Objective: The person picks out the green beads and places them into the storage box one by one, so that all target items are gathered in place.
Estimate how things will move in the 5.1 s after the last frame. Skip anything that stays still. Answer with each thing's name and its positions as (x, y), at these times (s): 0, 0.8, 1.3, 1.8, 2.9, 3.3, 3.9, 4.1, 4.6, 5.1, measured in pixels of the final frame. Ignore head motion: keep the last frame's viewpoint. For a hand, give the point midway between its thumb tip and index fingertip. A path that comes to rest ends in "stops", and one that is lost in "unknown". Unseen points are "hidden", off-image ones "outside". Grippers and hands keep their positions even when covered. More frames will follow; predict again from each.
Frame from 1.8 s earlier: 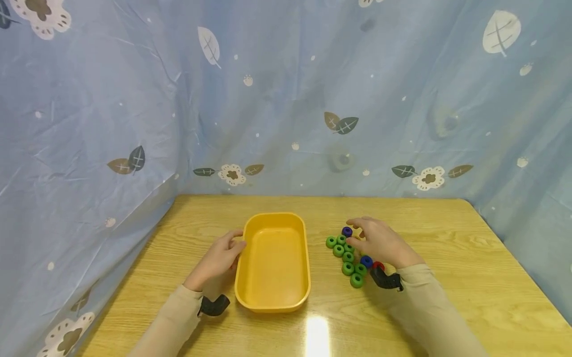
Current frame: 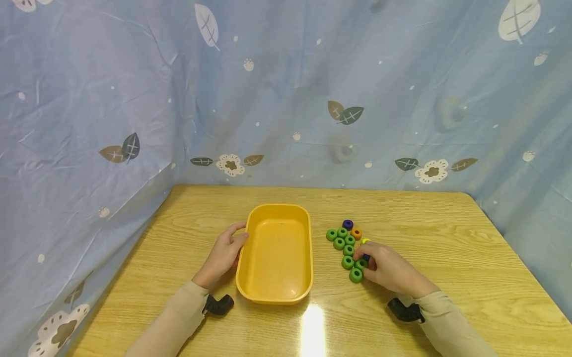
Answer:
green ring bead: (361, 264) (363, 262) (360, 254) (327, 236) (268, 233) (264, 238) stops
right hand: (360, 268) (361, 265) (359, 257) (325, 240) (266, 237) (263, 240) (264, 238) (266, 236) (278, 237) (315, 248)

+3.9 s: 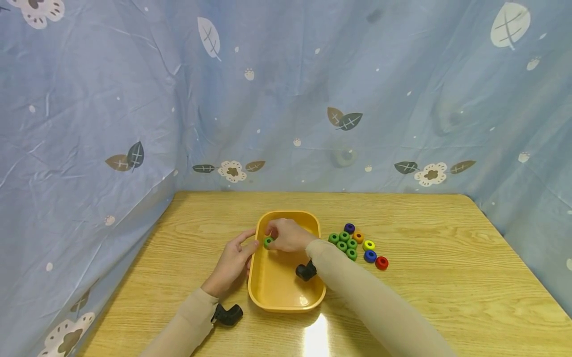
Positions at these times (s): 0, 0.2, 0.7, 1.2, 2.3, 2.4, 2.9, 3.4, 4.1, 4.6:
right hand: (267, 243) (269, 240) (282, 241) (319, 251) (357, 282) (356, 282) (356, 284) (355, 286) (355, 285) (353, 276)

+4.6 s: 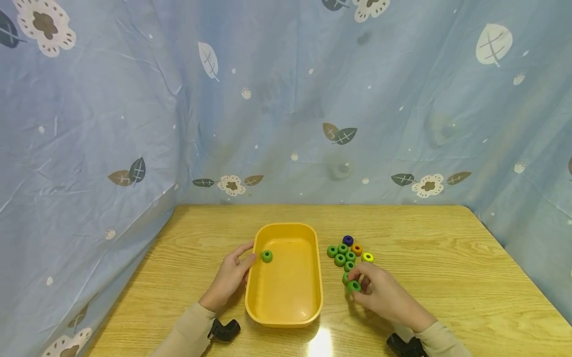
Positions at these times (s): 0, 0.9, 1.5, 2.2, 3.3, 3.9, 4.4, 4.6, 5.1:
green ring bead: (354, 288) (315, 259) (290, 249) (278, 246) (277, 252) stops
right hand: (351, 289) (314, 263) (288, 251) (275, 250) (276, 255) (275, 254) (279, 245) (283, 246) (309, 256)

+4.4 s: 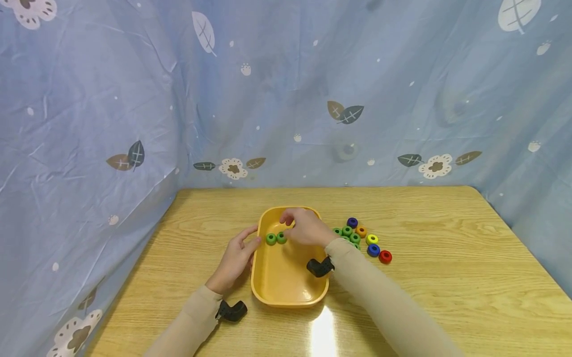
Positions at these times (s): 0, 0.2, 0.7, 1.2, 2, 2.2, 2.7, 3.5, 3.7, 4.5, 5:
green ring bead: hidden hidden hidden hidden (353, 261) (352, 263) (350, 269) (348, 273) (348, 270) (336, 260) (310, 249)
right hand: (284, 230) (288, 231) (314, 241) (344, 254) (350, 266) (350, 267) (348, 274) (346, 277) (346, 275) (334, 263) (307, 254)

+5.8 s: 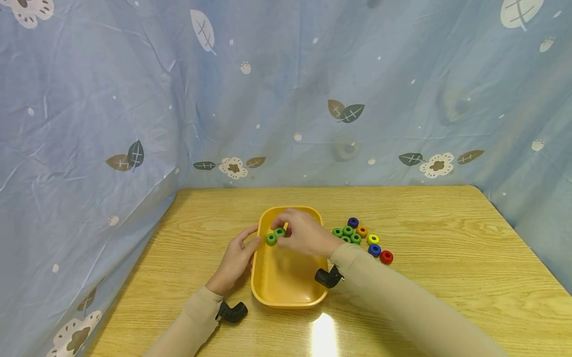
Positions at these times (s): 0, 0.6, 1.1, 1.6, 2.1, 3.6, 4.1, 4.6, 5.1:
green ring bead: (279, 233) (272, 243) (271, 247) stops
right hand: (276, 237) (270, 249) (269, 250) (268, 250) (274, 238) (347, 242) (354, 242) (352, 252) (352, 252)

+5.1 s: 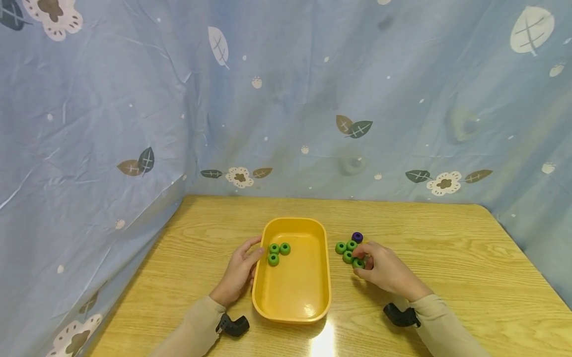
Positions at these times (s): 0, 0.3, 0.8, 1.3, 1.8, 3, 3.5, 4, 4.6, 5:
green ring bead: (358, 264) (357, 264) (355, 267) (352, 269) (343, 262) (286, 247) (283, 256) (284, 259) (285, 259) hidden
right hand: (355, 266) (355, 267) (354, 268) (350, 272) (343, 265) (283, 252) (282, 259) (282, 262) (283, 258) (283, 256)

